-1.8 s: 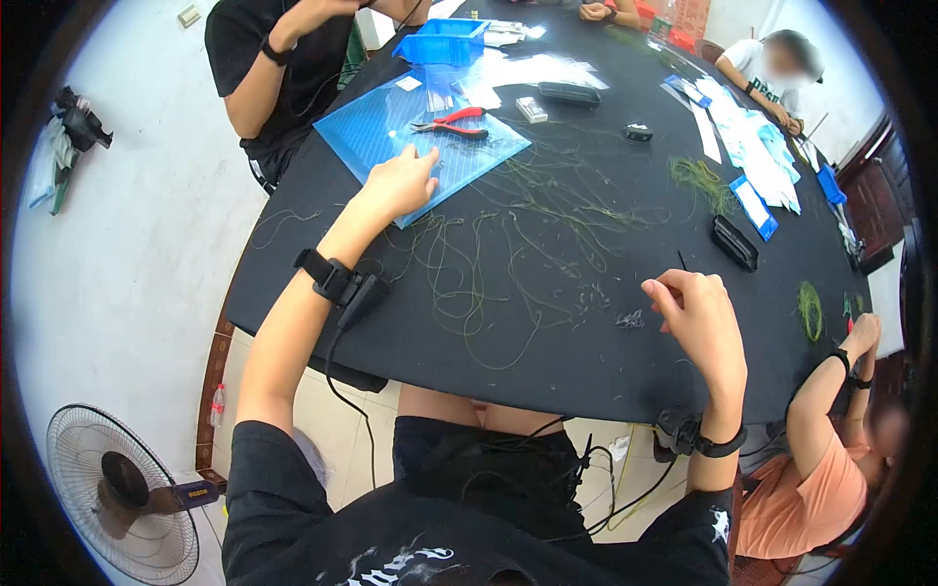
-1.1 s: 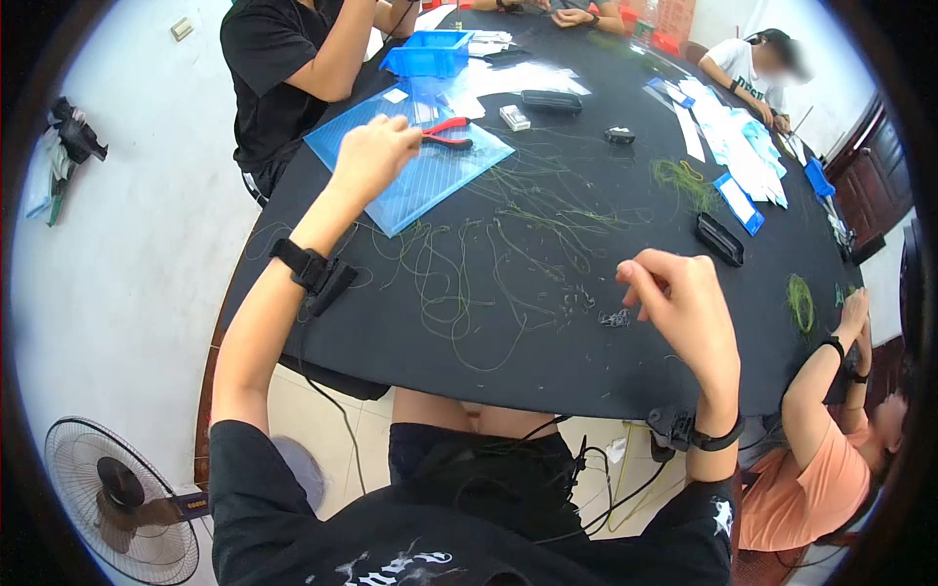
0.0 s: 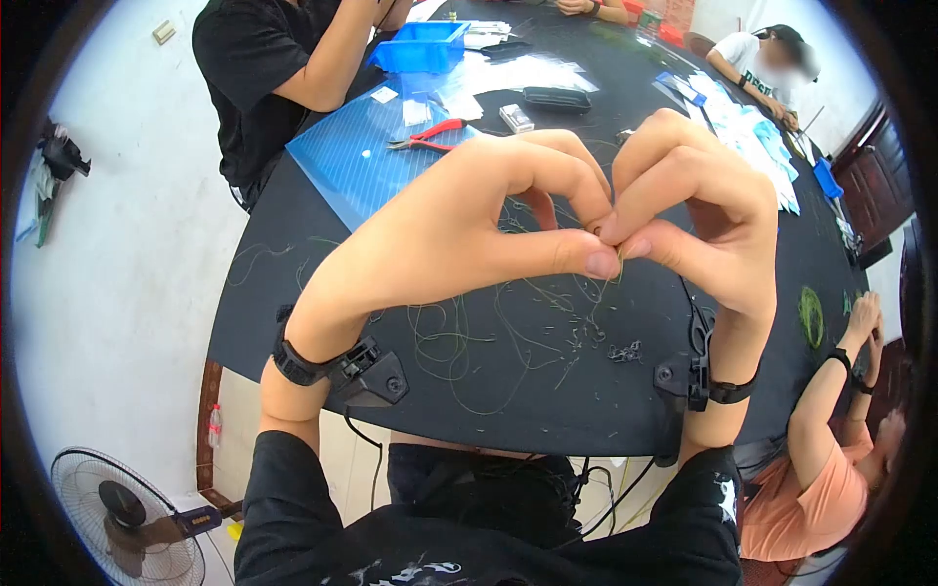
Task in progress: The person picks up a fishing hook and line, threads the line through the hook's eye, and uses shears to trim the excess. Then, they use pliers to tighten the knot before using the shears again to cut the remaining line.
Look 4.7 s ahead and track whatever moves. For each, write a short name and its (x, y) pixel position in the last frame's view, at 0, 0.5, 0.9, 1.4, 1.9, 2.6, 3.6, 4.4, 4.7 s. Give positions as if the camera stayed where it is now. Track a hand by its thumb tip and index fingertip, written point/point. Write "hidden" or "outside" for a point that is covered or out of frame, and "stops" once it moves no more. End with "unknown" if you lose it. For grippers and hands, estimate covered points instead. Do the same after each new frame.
fishing hook with green line: (613, 249) (611, 193) (612, 155) (614, 153) (619, 171) (645, 271) (691, 187) (654, 188) (628, 188)
left hand: (604, 278)/(599, 241) (589, 211)/(589, 187) (563, 149)/(568, 124) (508, 135)/(517, 117) (555, 145)/(575, 123) (601, 294)/(592, 248) (565, 131)/(617, 137) (578, 98)/(636, 105) (610, 181)/(611, 185)
right hand: (617, 264)/(621, 231) (622, 202)/(622, 178) (620, 162)/(611, 152) (632, 147)/(595, 144) (658, 127)/(588, 158) (639, 292)/(644, 240) (712, 187)/(717, 169) (674, 191)/(683, 179) (656, 192)/(663, 178)

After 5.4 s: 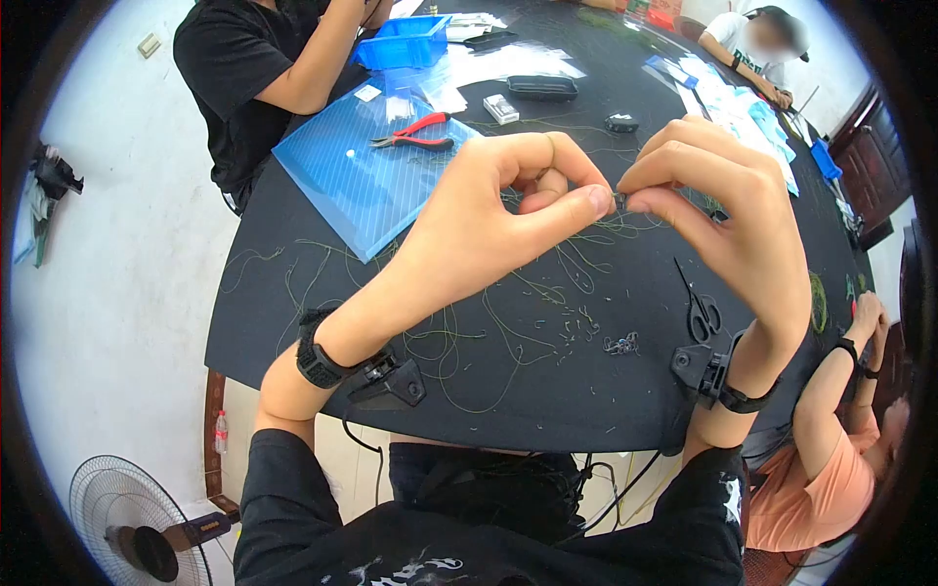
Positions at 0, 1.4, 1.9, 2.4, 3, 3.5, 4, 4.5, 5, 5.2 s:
red-handled pliers: (410, 135) (410, 135) (410, 135) (393, 132) (601, 200) (579, 289) stops
fishing hook with green line: (617, 198) (611, 193) (545, 234) (449, 186) (517, 257) (538, 282) stops
left hand: (599, 202)/(591, 199) (599, 217)/(589, 209) (527, 223)/(536, 231) (434, 183)/(448, 187) (506, 255)/(513, 261) (530, 289)/(529, 295) (528, 290)/(527, 297) stops
right hand: (646, 205)/(648, 184) (631, 176)/(644, 166) (459, 129)/(464, 119) (412, 135)/(413, 110) (634, 215)/(624, 191) (592, 310)/(589, 282) (586, 311)/(584, 286) stops

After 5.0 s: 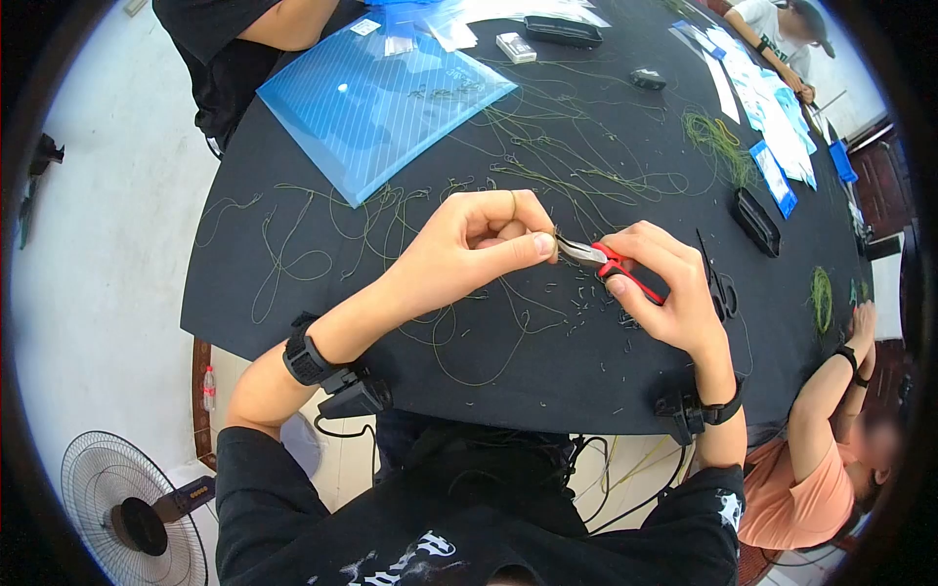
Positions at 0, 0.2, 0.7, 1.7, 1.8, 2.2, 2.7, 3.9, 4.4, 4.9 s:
red-handled pliers: (610, 261) (609, 261) (606, 257) (607, 250) (610, 245) (607, 235) (634, 221) (618, 259) (611, 259) (622, 260)
fishing hook with green line: (557, 245) (555, 244) (554, 241) (555, 243) (555, 234) (552, 220) (547, 227) (568, 269) (573, 284) (562, 236)
left hand: (548, 248)/(541, 257) (546, 249)/(539, 256) (546, 246)/(536, 254) (551, 251)/(544, 259) (548, 242)/(539, 253) (546, 223)/(540, 234) (540, 230)/(536, 242) (557, 265)/(548, 267) (563, 283)/(552, 282) (551, 239)/(549, 254)
right hand: (609, 280)/(607, 250) (608, 281)/(608, 252) (606, 276)/(606, 246) (604, 270)/(606, 231) (606, 266)/(609, 230) (607, 250)/(608, 231) (638, 241)/(623, 222) (590, 275)/(593, 241) (583, 277)/(584, 248) (596, 276)/(606, 241)

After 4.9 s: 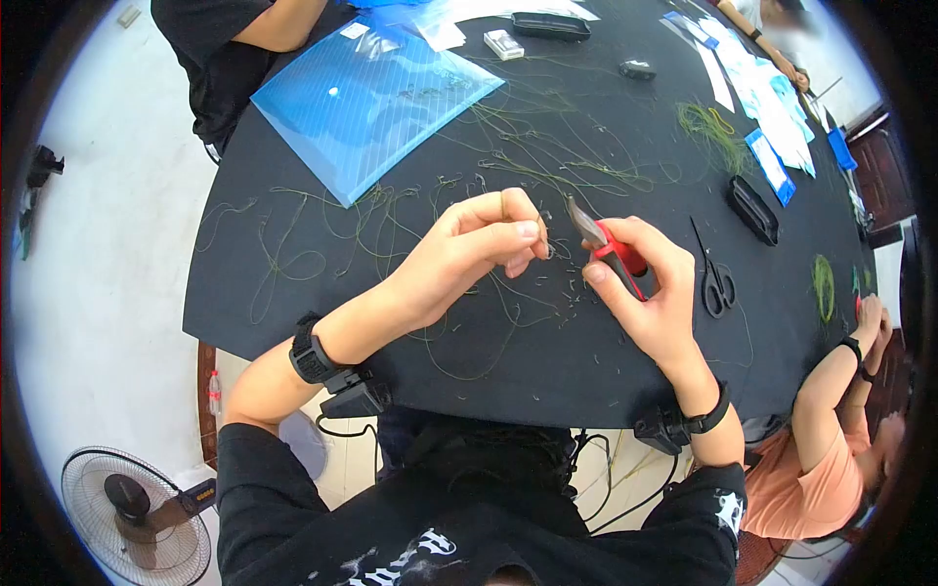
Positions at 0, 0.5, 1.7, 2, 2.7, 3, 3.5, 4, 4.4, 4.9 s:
red-handled pliers: (605, 249) (590, 245) (589, 248) (588, 248) (588, 249) (586, 249) (568, 249) (580, 238) (680, 173) (667, 231)
fishing hook with green line: (544, 227) (539, 222) (541, 221) (541, 224) (540, 223) (539, 223) (536, 219) (539, 231) (548, 264) (560, 259)
left hand: (533, 231)/(532, 245) (529, 219)/(519, 240) (530, 222)/(526, 239) (533, 224)/(528, 239) (528, 222)/(532, 239) (529, 224)/(533, 241) (526, 217)/(525, 233) (533, 230)/(530, 242) (540, 264)/(537, 274) (552, 255)/(552, 268)
right hand: (583, 267)/(592, 231) (574, 265)/(589, 230) (573, 269)/(583, 235) (573, 269)/(581, 236) (573, 270)/(582, 237) (572, 271)/(580, 239) (565, 277)/(562, 251) (573, 264)/(568, 243) (668, 186)/(666, 181) (656, 254)/(680, 232)

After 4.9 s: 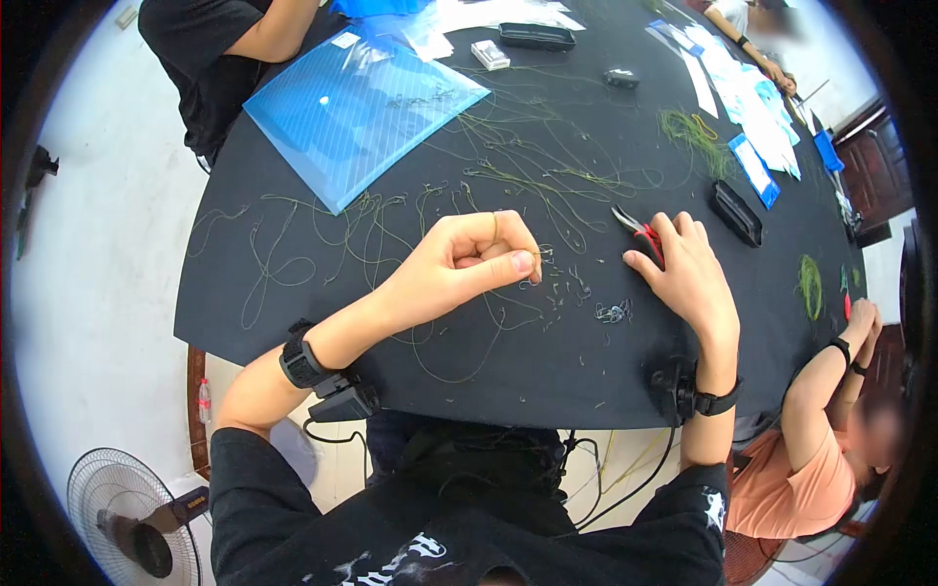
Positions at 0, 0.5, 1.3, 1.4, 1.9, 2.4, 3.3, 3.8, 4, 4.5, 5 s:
red-handled pliers: (646, 236) (636, 262) stops
black scissors: (690, 276) (690, 276) (690, 276) (690, 276) (690, 276) (696, 278) (743, 223) (601, 278) (606, 279) (573, 296) (569, 299)
fishing hook with green line: (538, 264) (553, 283) (552, 310) (552, 309) (549, 314) (542, 302) (526, 290) (522, 286) (521, 285) (514, 283) (513, 278)
left hand: (530, 259)/(530, 272) (544, 285)/(539, 292) (536, 308)/(530, 308) (536, 310)/(530, 310) (534, 318)/(521, 312) (530, 308)/(519, 303) (508, 292)/(509, 292) (508, 291)/(506, 301) (509, 292)/(504, 304) (503, 291)/(499, 300) (505, 284)/(499, 289)
right hand: (636, 258)/(661, 236) (600, 283)/(607, 256) (562, 313)/(561, 310) (564, 312)/(563, 309) (675, 215)/(677, 216) (702, 294)/(721, 279) (714, 246)/(727, 228) (576, 328)/(582, 244) (580, 351)/(578, 261) (562, 362)/(563, 286) (563, 361)/(562, 291)

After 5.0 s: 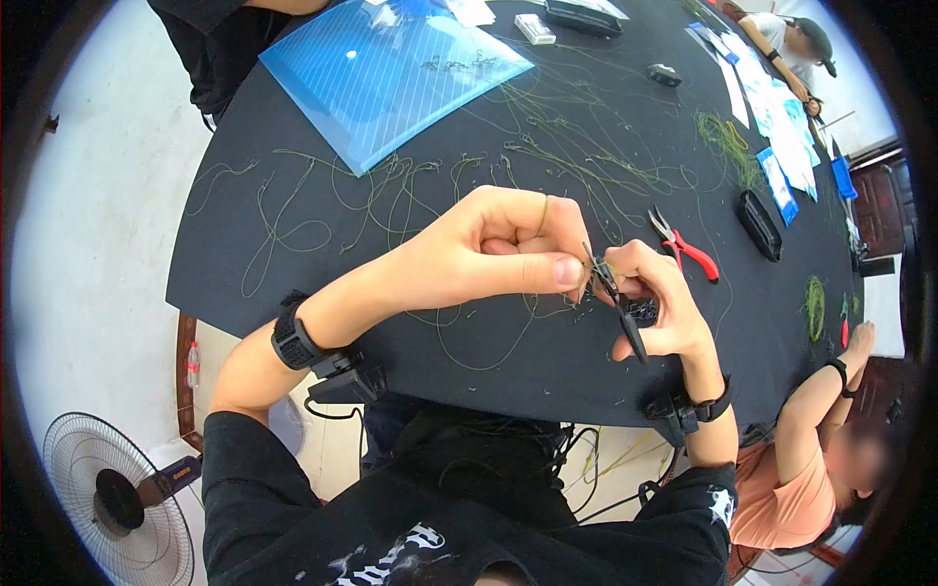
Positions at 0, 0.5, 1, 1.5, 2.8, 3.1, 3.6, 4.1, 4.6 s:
black scissors: (613, 294) (609, 283) (607, 279) (599, 291) (595, 280) (606, 265) (608, 280) (597, 283) (597, 270)
fishing hook with green line: (586, 271) (579, 257) (579, 249) (579, 265) (578, 249) (577, 246) (583, 260) (583, 260) (579, 242)
left hand: (578, 278)/(567, 282) (571, 266)/(555, 264) (574, 253)/(552, 258) (568, 269)/(549, 272) (573, 249)/(549, 252) (568, 244)/(548, 250) (579, 255)/(556, 270) (578, 261)/(561, 268) (571, 243)/(550, 249)
right hand: (602, 359)/(607, 285) (593, 337)/(620, 291) (594, 312)/(623, 293) (589, 338)/(602, 299) (578, 333)/(601, 294) (589, 311)/(614, 288) (573, 343)/(590, 272) (573, 346)/(592, 278) (576, 311)/(599, 261)

